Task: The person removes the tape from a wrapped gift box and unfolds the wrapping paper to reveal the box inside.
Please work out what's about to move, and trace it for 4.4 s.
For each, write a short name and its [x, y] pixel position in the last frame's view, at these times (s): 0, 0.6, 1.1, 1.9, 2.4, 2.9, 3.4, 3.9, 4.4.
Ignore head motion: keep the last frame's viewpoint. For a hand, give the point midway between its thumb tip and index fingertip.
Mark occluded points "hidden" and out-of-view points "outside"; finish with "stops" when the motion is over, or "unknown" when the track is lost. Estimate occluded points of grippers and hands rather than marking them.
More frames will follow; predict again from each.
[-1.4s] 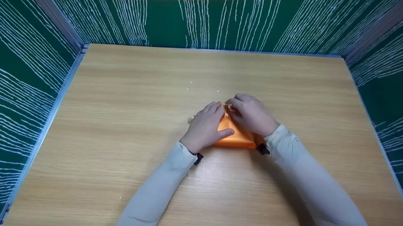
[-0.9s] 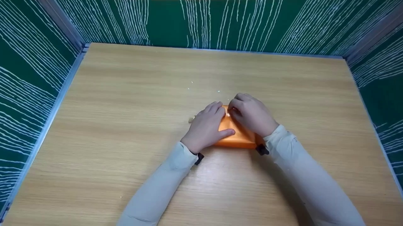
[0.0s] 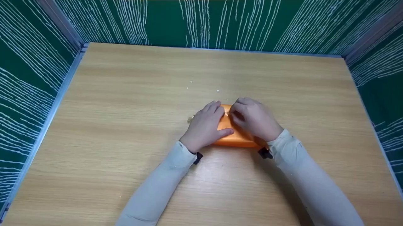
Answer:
strip of clear tape: [229, 114] [242, 113] stops
left hand: [236, 122] [237, 121] [237, 117] [237, 118] [237, 117] [238, 117] [237, 117] [236, 118] [224, 112]
right hand: [238, 115] [254, 122] [253, 118] [251, 119] stops

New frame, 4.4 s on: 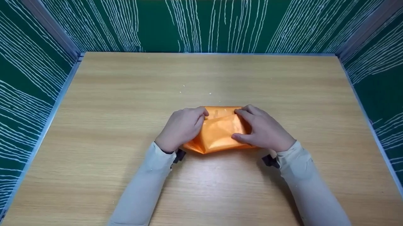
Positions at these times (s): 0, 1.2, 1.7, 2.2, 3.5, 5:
orange wrapping paper with pale yellow underside: [222, 129] [219, 134] [221, 149] [223, 151] stops
left hand: [214, 114] [206, 132] [205, 156] [206, 151] [207, 144] [207, 117]
right hand: [241, 123] [244, 113] [244, 114] [244, 117] [251, 109] [250, 114]

